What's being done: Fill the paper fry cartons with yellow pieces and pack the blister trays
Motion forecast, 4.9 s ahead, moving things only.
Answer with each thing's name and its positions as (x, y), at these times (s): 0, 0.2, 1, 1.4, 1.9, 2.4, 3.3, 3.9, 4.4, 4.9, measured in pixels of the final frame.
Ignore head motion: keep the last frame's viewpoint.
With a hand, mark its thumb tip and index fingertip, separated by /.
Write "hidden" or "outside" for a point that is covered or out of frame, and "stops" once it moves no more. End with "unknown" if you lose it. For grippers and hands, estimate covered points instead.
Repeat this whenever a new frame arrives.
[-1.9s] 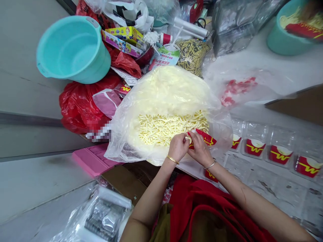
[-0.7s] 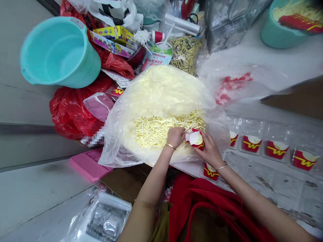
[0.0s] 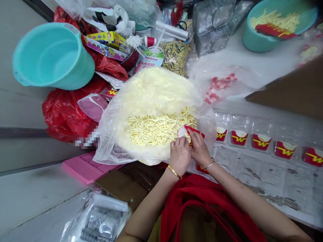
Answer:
red paper fry carton: (188, 140) (197, 146) (227, 172) (229, 170) (225, 169) stops
red paper fry carton: hidden hidden hidden hidden (186, 132) (186, 135) (189, 142) (177, 139) (186, 145) (186, 139)
left hand: (190, 147)/(191, 142) (202, 154)/(203, 153) (227, 177)/(228, 177) (229, 173)/(229, 173) (185, 134)/(182, 131) (181, 133)/(180, 134) (167, 137)/(169, 131) (174, 138)/(173, 137) (182, 142)/(183, 145) (169, 132)/(167, 136)
right hand: (190, 144)/(189, 130) (200, 152)/(198, 139) (230, 182)/(227, 188) (230, 178)/(228, 184) (197, 151)/(196, 140) (186, 142)/(188, 127) (184, 150)/(191, 132) (174, 145)/(177, 130) (184, 150)/(185, 136) (184, 146)/(189, 131)

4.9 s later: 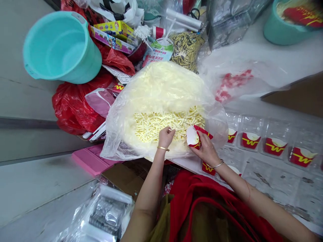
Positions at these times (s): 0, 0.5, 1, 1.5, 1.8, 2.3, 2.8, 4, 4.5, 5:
red paper fry carton: (193, 138) (185, 138) (191, 141) (195, 135) (195, 136) (189, 139) (191, 142) (252, 173) (271, 187) (271, 187)
left hand: (175, 130)/(173, 134) (181, 136)/(178, 139) (189, 140)/(192, 141) (184, 123)/(181, 124) (177, 126)/(172, 130) (171, 131)/(166, 135) (190, 141)/(190, 145) (251, 182)/(256, 180) (262, 192)/(260, 191) (263, 191)/(265, 186)
right hand: (191, 146)/(197, 131) (182, 144)/(185, 129) (188, 146)/(189, 132) (193, 143)/(199, 128) (192, 143)/(198, 128) (187, 145)/(191, 129) (189, 147)/(190, 132) (249, 178)/(256, 167) (262, 198)/(261, 203) (261, 194)/(261, 198)

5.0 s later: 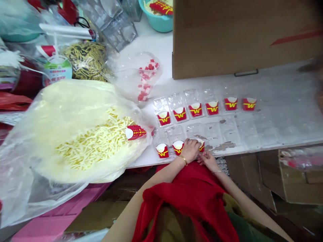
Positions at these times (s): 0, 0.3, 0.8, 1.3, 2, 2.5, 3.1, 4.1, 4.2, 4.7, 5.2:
red paper fry carton: (200, 145) (198, 146) (196, 146) (196, 146) (191, 149) stops
red paper fry carton: hidden hidden hidden hidden (127, 137) (126, 142) (127, 148) (114, 152) (114, 152) (121, 156) (123, 151)
left hand: (198, 151)/(199, 146) (181, 158)/(186, 151) (179, 156)/(184, 149) (170, 156)/(172, 150) (126, 139)/(122, 138) (122, 142)/(122, 144) (106, 156)/(105, 152) (106, 153)/(107, 152) (105, 153)/(108, 153) (115, 157)/(120, 156) (115, 151)/(113, 154)
right hand: (199, 154)/(203, 155) (197, 155)/(199, 151) (190, 158)/(195, 146) (194, 152)/(195, 146) (186, 150)/(189, 141) (128, 147)/(122, 132) (127, 156)/(124, 140) (116, 158)/(110, 144) (117, 157)/(110, 144) (125, 160)/(117, 148) (125, 158)/(120, 143)

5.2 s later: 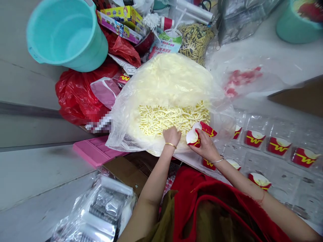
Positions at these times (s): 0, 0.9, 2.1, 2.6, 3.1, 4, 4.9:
red paper fry carton: (193, 138) (190, 136) (191, 132) (197, 133) (195, 132) (205, 138) (291, 195)
left hand: (178, 131)/(176, 133) (188, 134)/(187, 135) (190, 134)/(190, 132) (181, 123)/(178, 122) (177, 124)/(176, 124) (210, 151)/(212, 142) (292, 204)/(291, 202)
right hand: (191, 145)/(195, 129) (188, 141)/(189, 127) (188, 137)/(193, 124) (194, 139)/(201, 125) (192, 138)/(199, 123) (207, 144)/(210, 132) (296, 209)/(294, 206)

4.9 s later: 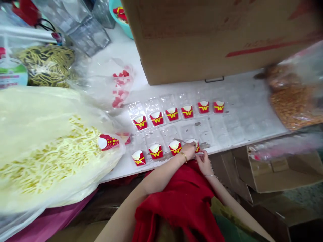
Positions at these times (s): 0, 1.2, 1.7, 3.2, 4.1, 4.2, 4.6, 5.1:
red paper fry carton: (194, 146) (189, 148) (185, 151) stops
red paper fry carton: hidden hidden (100, 149) (66, 170) (79, 168) (79, 168) (77, 167) (72, 165)
left hand: (195, 152)/(195, 151) (164, 160)/(164, 149) (100, 150)/(96, 148) (46, 170)/(51, 167) (52, 179)/(59, 171) (52, 184)/(52, 177) (40, 177)/(42, 182) (38, 175)/(44, 179)
right hand: (197, 154)/(199, 151) (189, 152)/(193, 147) (105, 157)/(97, 142) (68, 179)/(62, 159) (81, 175)/(75, 159) (80, 177)/(76, 159) (78, 177)/(73, 157) (74, 172)/(66, 156)

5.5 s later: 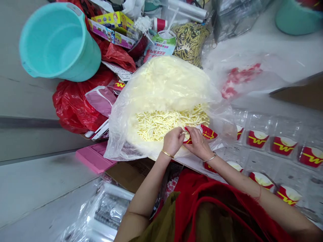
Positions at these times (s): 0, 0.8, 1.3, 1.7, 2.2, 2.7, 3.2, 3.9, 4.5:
red paper fry carton: (187, 136) (189, 136) (188, 136) (183, 136) (188, 140) (191, 138) (191, 136) (231, 153) outside
left hand: (185, 135)/(184, 135) (152, 133)/(152, 132) (166, 128)/(162, 129) (179, 133)/(174, 132) (185, 138)/(185, 139) (176, 130)/(178, 126) (188, 140)/(188, 136) (241, 170)/(245, 164) outside
right hand: (184, 142)/(185, 127) (187, 144)/(192, 127) (186, 143)/(190, 126) (181, 143)/(184, 127) (184, 145)/(186, 130) (189, 145)/(192, 130) (189, 143)/(191, 128) (236, 162)/(238, 150) outside

